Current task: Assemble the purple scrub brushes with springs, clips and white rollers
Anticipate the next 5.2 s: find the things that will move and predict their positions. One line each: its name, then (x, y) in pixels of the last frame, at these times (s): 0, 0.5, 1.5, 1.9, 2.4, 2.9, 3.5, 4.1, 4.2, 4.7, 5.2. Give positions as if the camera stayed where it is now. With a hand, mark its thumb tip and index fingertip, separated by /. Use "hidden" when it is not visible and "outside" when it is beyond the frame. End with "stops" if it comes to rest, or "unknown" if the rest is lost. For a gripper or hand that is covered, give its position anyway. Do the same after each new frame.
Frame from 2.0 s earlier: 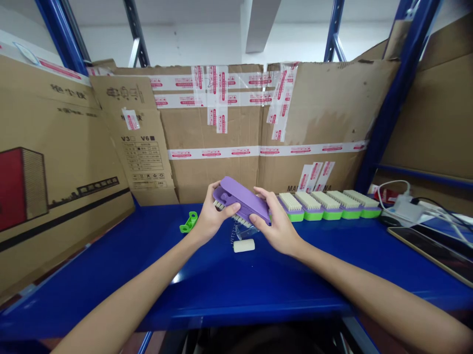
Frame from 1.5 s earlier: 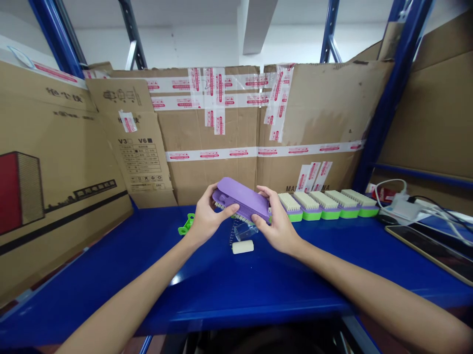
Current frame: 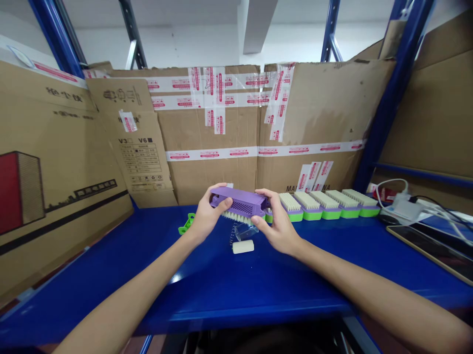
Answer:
purple scrub brush with white bristles: (238, 205) (233, 204) (238, 200) (245, 206) (243, 213) (254, 199) (256, 197) (254, 196) (255, 194) (257, 192) (252, 194)
green plastic end cap: (187, 225) (187, 225) (187, 225) (187, 225) (187, 225) (187, 225) (193, 224) (219, 199) (220, 196) (226, 197) (226, 201)
left hand: (233, 198)/(226, 185) (226, 189)/(224, 187) (232, 194)/(230, 191) (238, 200)/(243, 204) (231, 198)/(245, 207) (212, 202)/(205, 202) (199, 229)/(188, 228) (222, 203)/(213, 194) (222, 199)/(211, 191) (221, 190)/(220, 187) (225, 194)/(228, 188)
right hand: (251, 217)/(257, 193) (246, 219)/(247, 199) (259, 200)/(256, 197) (256, 201)/(257, 193) (257, 199)/(255, 204) (268, 188)/(267, 193) (269, 187)/(270, 193) (267, 190)/(271, 191) (267, 191)/(272, 191) (269, 190)/(276, 190) (264, 192)/(272, 190)

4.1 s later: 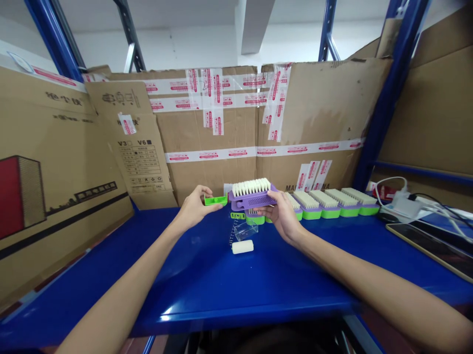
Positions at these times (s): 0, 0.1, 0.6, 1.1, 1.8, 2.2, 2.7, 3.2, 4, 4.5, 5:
left hand: (222, 203)/(212, 195) (221, 200)/(211, 192) (220, 191)/(219, 187) (224, 195)/(228, 189) (235, 209)/(230, 191) (237, 213)/(231, 191) (236, 212)/(230, 189) stops
right hand: (266, 190)/(270, 191) (266, 191)/(271, 191) (267, 190)/(275, 190) (263, 192)/(271, 190) (263, 192)/(270, 192) (261, 195)/(267, 192) (260, 197)/(265, 192) (261, 199)/(264, 192) (259, 200)/(264, 194) (261, 198)/(266, 193) (258, 201)/(263, 195)

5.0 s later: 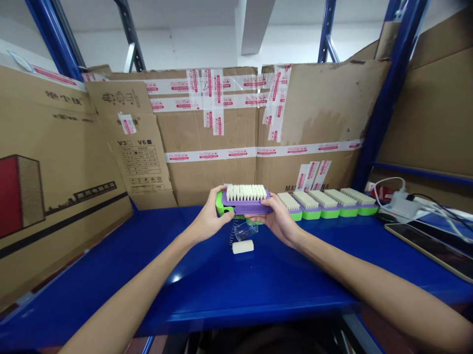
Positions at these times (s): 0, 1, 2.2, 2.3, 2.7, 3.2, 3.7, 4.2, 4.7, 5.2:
left hand: (236, 212)/(228, 188) (238, 212)/(228, 191) (236, 217)/(227, 194) (236, 217)/(227, 194) (236, 215)/(227, 192) (236, 215)/(228, 191) (235, 217)/(229, 193) (238, 218)/(231, 193) stops

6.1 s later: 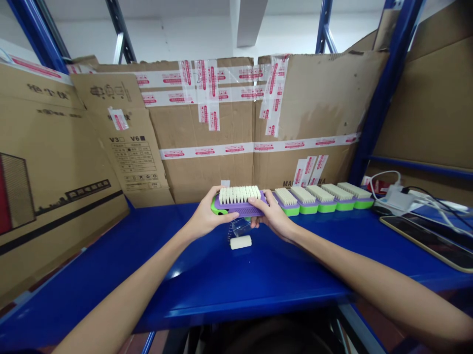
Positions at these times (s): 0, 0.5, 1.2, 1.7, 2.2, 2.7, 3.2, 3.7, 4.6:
right hand: (247, 198)/(257, 197) (248, 197)/(258, 197) (246, 199)/(255, 198) (246, 199)/(256, 193) (247, 205)/(256, 191) (245, 213)/(256, 188) (243, 217)/(255, 189) (244, 215)/(255, 188) (248, 208)/(255, 191)

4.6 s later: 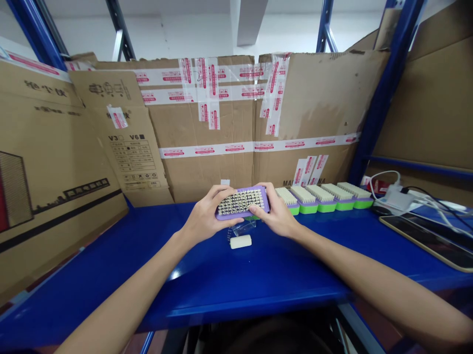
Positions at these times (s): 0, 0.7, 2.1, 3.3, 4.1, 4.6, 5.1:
right hand: (248, 207)/(255, 190) (246, 210)/(253, 181) (246, 207)/(253, 181) (246, 209)/(241, 197) (245, 212)/(242, 205) (246, 211)/(241, 201) (244, 211)/(238, 197)

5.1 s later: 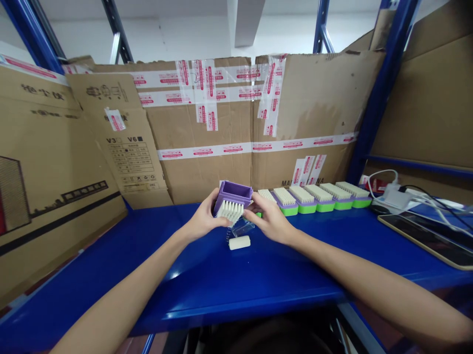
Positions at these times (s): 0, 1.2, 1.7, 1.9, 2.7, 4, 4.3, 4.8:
purple scrub brush with white bristles: (232, 203) (232, 203) (231, 205) (230, 206) (214, 191) (206, 193) (210, 194) (213, 198)
left hand: (233, 222)/(231, 195) (230, 218)/(233, 194) (235, 218)/(235, 196) (234, 211)/(234, 195) (216, 190)/(215, 182) (196, 178)/(205, 186) (201, 181)/(209, 189) (200, 182)/(211, 192)
right hand: (242, 212)/(237, 198) (242, 210)/(240, 195) (242, 211)/(240, 194) (241, 210)/(240, 194) (239, 219)/(235, 216) (235, 246)/(238, 240) (237, 251)/(238, 240) (241, 245)/(242, 238)

